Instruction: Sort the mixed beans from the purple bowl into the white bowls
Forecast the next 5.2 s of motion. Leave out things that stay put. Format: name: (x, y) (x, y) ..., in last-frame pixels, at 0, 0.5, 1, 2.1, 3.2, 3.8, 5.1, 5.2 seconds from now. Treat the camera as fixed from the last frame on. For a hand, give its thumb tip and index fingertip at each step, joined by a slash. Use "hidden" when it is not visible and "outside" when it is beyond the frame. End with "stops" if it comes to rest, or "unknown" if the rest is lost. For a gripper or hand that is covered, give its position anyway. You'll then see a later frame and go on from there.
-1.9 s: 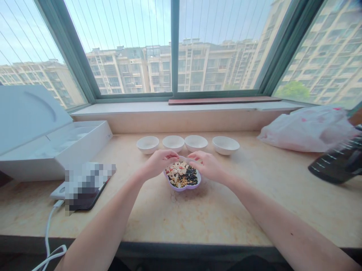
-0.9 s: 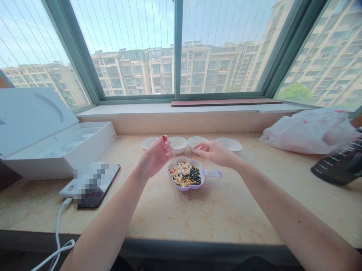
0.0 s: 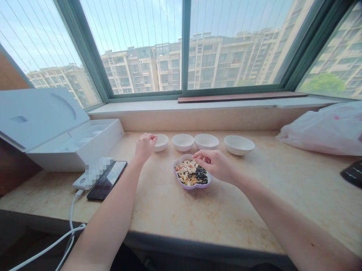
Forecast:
reddish bean: hidden hidden (191, 165) (204, 141) (197, 153) (166, 137) (159, 145) (159, 145)
left hand: (156, 138)/(157, 140) (156, 144)/(157, 149) (156, 143)/(158, 145) (177, 144)/(179, 141) (195, 157)/(198, 154) (167, 136)/(168, 140) (159, 146)/(159, 150) (159, 146)/(159, 151)
right hand: (195, 160)/(193, 162) (195, 161)/(191, 163) (192, 166)/(189, 167) (206, 145)/(201, 142) (194, 156)/(197, 156) (196, 151)/(197, 154) (191, 164)/(191, 166) (192, 165)/(191, 167)

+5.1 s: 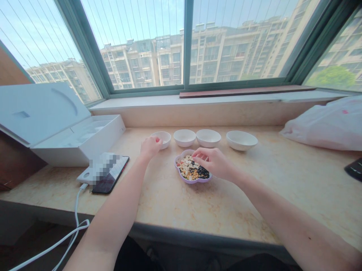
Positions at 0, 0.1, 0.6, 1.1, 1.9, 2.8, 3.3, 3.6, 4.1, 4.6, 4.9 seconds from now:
pale bean: hidden hidden hidden (193, 159) (195, 149) (180, 134) (177, 132) (178, 134) (173, 133) (158, 139) (159, 139)
left hand: (161, 142)/(160, 145) (161, 142)/(160, 146) (164, 139)/(165, 137) (185, 156)/(187, 158) (193, 151)/(196, 149) (182, 137)/(182, 135) (175, 133)/(174, 132) (177, 135)/(177, 134) (172, 135)/(174, 134) (157, 139)/(159, 140) (158, 139)/(160, 138)
right hand: (193, 159)/(192, 161) (194, 159)/(192, 162) (198, 155)/(197, 157) (197, 165)/(196, 169) (196, 152)/(191, 151) (199, 146)/(196, 147) (200, 146)/(197, 148) (200, 146)/(197, 148) (198, 148)/(198, 152) (198, 155)/(197, 157) (201, 160)/(200, 162)

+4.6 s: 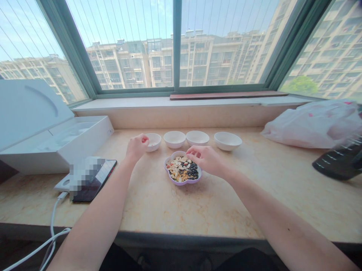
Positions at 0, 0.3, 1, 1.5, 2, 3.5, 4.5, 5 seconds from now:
black bean: hidden hidden (190, 167) (187, 153) (184, 154) (157, 129) (176, 136) hidden
left hand: (147, 141)/(149, 142) (147, 141)/(150, 140) (166, 147)/(171, 147) (187, 158)/(189, 156) (188, 158)/(188, 159) (157, 128)/(160, 130) (175, 137)/(176, 140) (173, 139)/(175, 139)
right hand: (188, 156)/(187, 158) (191, 161)/(190, 163) (194, 169)/(191, 173) (185, 157)/(181, 147) (184, 156)/(179, 151) (188, 156)/(185, 157) (188, 159)/(185, 161) (191, 165)/(189, 167)

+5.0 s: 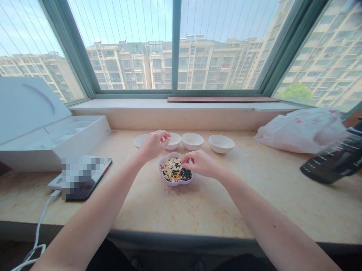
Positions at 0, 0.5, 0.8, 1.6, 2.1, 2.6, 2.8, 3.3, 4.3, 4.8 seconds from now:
black bean: hidden (182, 172) (182, 171) (181, 152) (186, 145) (177, 146) (167, 139) (165, 139) (174, 136) (173, 137)
left hand: (168, 140)/(170, 140) (172, 154)/(175, 155) (174, 154)/(176, 155) (180, 154)/(183, 153) (179, 151)/(181, 147) (176, 146)/(178, 148) (167, 138)/(170, 142) (165, 138)/(166, 140) (174, 136)/(173, 140) (172, 138)/(171, 142)
right hand: (184, 166)/(183, 168) (185, 174)/(181, 176) (183, 172)/(181, 174) (180, 154)/(180, 157) (188, 143)/(185, 148) (183, 145)/(179, 153) (185, 144)/(181, 150) (186, 144)/(183, 149) (179, 157)/(178, 162) (180, 156)/(178, 162)

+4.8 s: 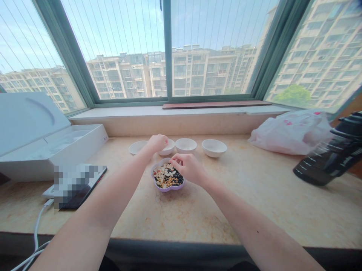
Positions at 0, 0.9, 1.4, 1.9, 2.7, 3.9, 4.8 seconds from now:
large white bean: hidden hidden (164, 167) (167, 162) (172, 223) (161, 154) (157, 149)
left hand: (166, 144)/(165, 147) (164, 171)/(165, 175) (163, 172)/(165, 177) (167, 164)/(168, 167) (180, 217)/(180, 211) (162, 155)/(162, 154) (158, 151)/(157, 150)
right hand: (171, 161)/(170, 167) (178, 156)/(178, 160) stops

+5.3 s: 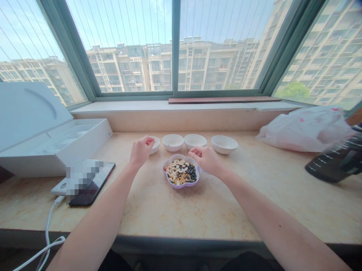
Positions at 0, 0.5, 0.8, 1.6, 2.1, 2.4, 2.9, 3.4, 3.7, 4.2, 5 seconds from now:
left hand: (153, 142)/(155, 142) (147, 143)/(149, 143) (143, 146)/(145, 138) (140, 148)/(143, 141) (142, 145)/(144, 139) (167, 150)/(171, 149) (167, 153)/(170, 156) (168, 154)/(168, 156) (171, 160)/(169, 164) (172, 161)/(175, 162) (179, 172)/(183, 175)
right hand: (190, 153)/(189, 156) (188, 156)/(187, 159) (191, 161)/(182, 158) (176, 148)/(173, 149) (181, 146)/(178, 146) (194, 148)/(191, 147) (204, 145)/(199, 145) (219, 150)/(220, 155) (220, 154)/(220, 159) (205, 134)/(203, 136) (193, 151)/(190, 153)

